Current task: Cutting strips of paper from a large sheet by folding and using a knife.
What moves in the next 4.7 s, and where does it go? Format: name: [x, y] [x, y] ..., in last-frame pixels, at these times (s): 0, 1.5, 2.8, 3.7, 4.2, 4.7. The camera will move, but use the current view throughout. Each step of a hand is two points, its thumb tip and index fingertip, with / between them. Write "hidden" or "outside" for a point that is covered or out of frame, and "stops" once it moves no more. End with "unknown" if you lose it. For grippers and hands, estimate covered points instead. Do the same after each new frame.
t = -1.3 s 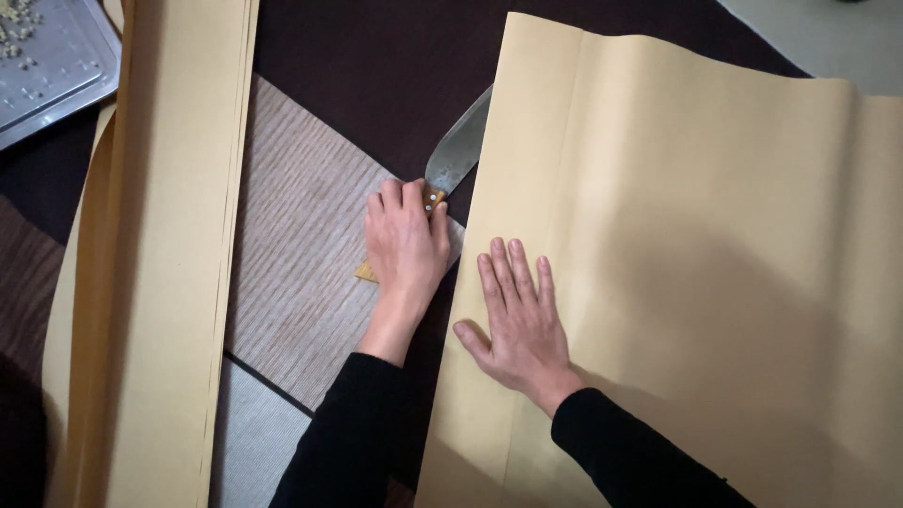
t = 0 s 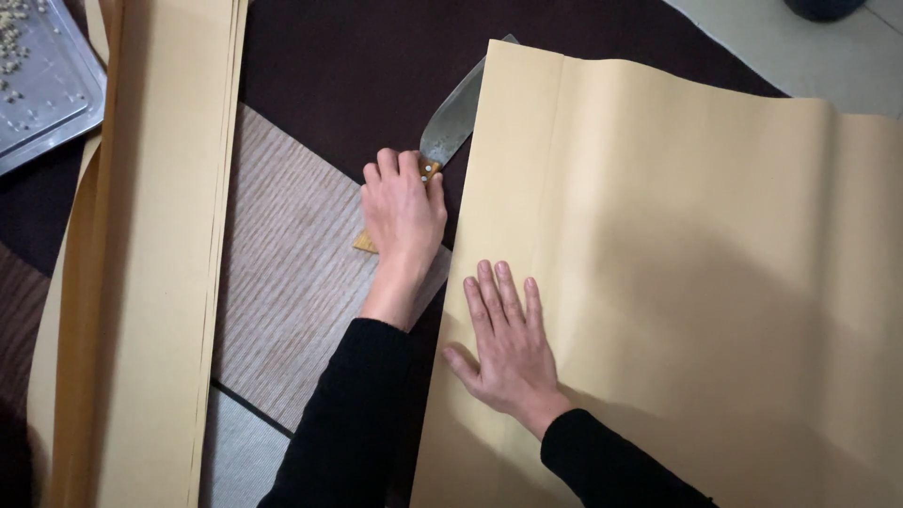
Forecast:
knife with wooden handle: [439, 145] [363, 353] [350, 345] stops
tan paper strip: [497, 254] [497, 254] [509, 425] [501, 427] [498, 408] [488, 422]
left hand: [440, 183]/[416, 161] [358, 414]/[321, 388] outside/[390, 490] outside/[411, 475] [446, 487]/[390, 445] outside/[404, 493]
right hand: [447, 349]/[469, 280] [459, 343]/[474, 332] [457, 492]/[488, 403] [450, 485]/[486, 404] [448, 476]/[485, 405] [488, 416]/[515, 386]

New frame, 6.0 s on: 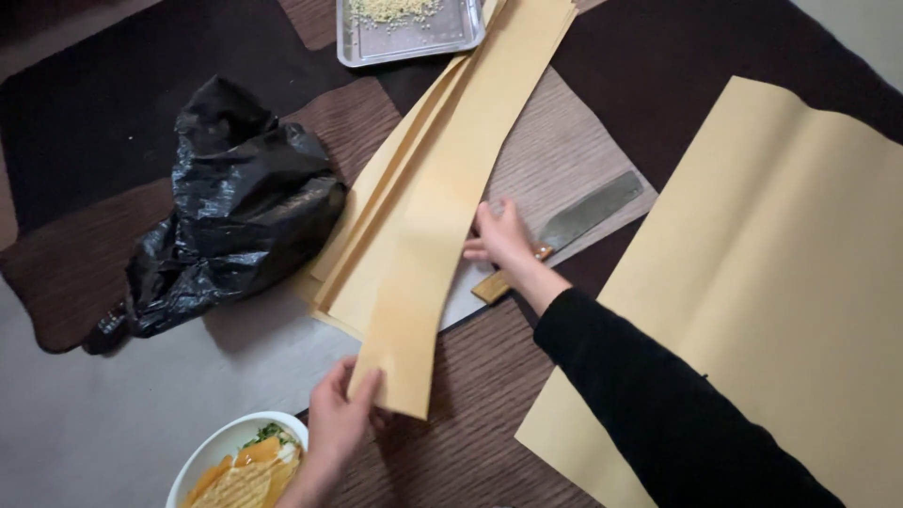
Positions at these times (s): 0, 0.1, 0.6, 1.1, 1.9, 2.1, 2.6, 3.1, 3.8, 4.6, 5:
tan paper strip: [449, 198] [452, 189] [452, 157] [442, 227] stops
large tan paper sheet: [769, 317] [769, 317] [769, 317] [849, 364] [852, 350] [856, 355] [854, 372] [833, 378] [830, 390] [824, 392] [823, 396]
left hand: [375, 376]/[372, 363] [369, 350]/[365, 338] [373, 268]/[356, 241] [567, 350]/[565, 300] [560, 330]/[563, 291] [562, 342]/[578, 291] [621, 392]/[625, 332] [580, 394]/[609, 352] [584, 407]/[612, 360] [587, 411]/[616, 366] [588, 411]/[616, 367]
right hand: [481, 208]/[504, 197] [472, 222]/[489, 206] [510, 271]/[510, 249] [647, 372]/[657, 337] [605, 389]/[612, 330] [604, 382]/[606, 325] [632, 323]/[637, 340] [646, 329]/[649, 349] [651, 365]/[660, 375] [655, 367]/[667, 381] [658, 367]/[669, 381]

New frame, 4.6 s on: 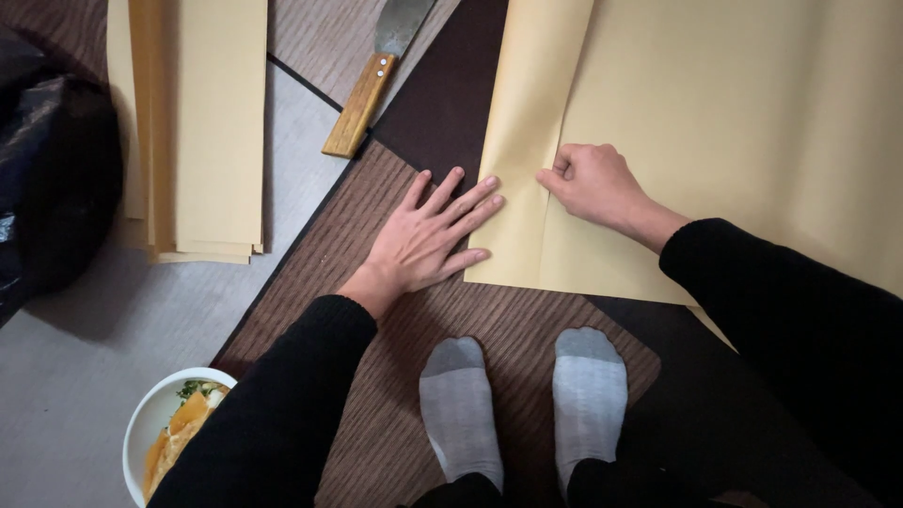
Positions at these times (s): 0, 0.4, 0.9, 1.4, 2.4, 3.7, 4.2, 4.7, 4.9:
left hand: [487, 257]/[502, 197] [488, 256]/[502, 198] [487, 255]/[502, 199] [487, 256]/[501, 199] [479, 272]/[488, 216] [477, 275]/[487, 219] [470, 283]/[483, 228] [469, 275]/[482, 222] [469, 243]/[484, 197]
right hand: [545, 179]/[562, 188] [548, 177]/[563, 187] [548, 178]/[564, 188] [547, 180]/[563, 187] [509, 219]/[508, 197] [492, 190]/[477, 158] [485, 234]/[471, 197] [491, 170]/[476, 133] [486, 180]/[479, 131]

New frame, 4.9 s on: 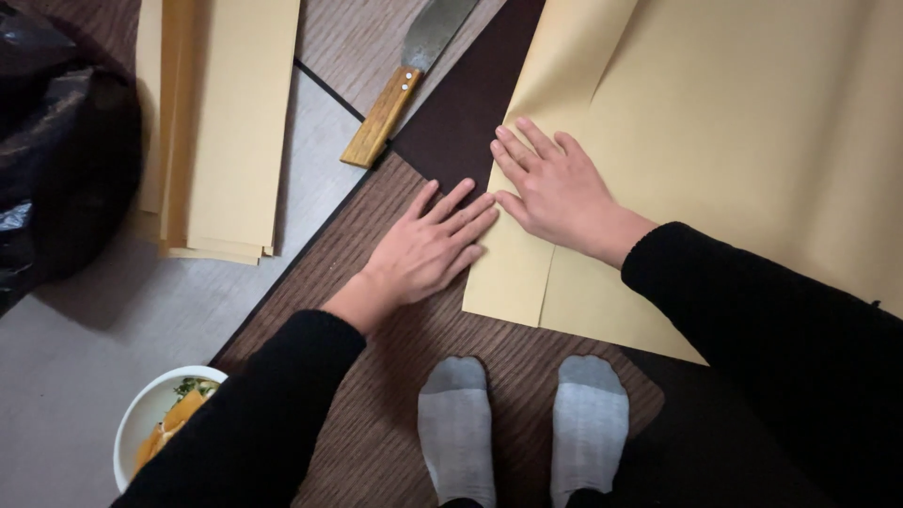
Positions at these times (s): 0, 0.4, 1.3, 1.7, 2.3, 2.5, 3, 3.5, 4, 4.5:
large tan paper sheet: [713, 155] [713, 158] [725, 141] [721, 129] [713, 122] [717, 125] [713, 116] [701, 102] [709, 100] [691, 72]
left hand: [478, 254]/[496, 210] [462, 329]/[488, 297] [488, 241]/[500, 185] [484, 245]/[496, 188] [485, 246]/[497, 188] [485, 246]/[496, 188] [482, 247]/[495, 190] [488, 241]/[495, 188] [519, 115]/[530, 60] [514, 120]/[523, 64]
right hand: [499, 192]/[494, 144] [498, 195]/[493, 146] [507, 181]/[491, 143] [512, 149]/[495, 118] [508, 142]/[499, 103] [506, 184]/[493, 145] [518, 95]/[509, 64] [520, 49]/[515, 22] [525, 54]/[517, 23] [519, 76]/[514, 36]

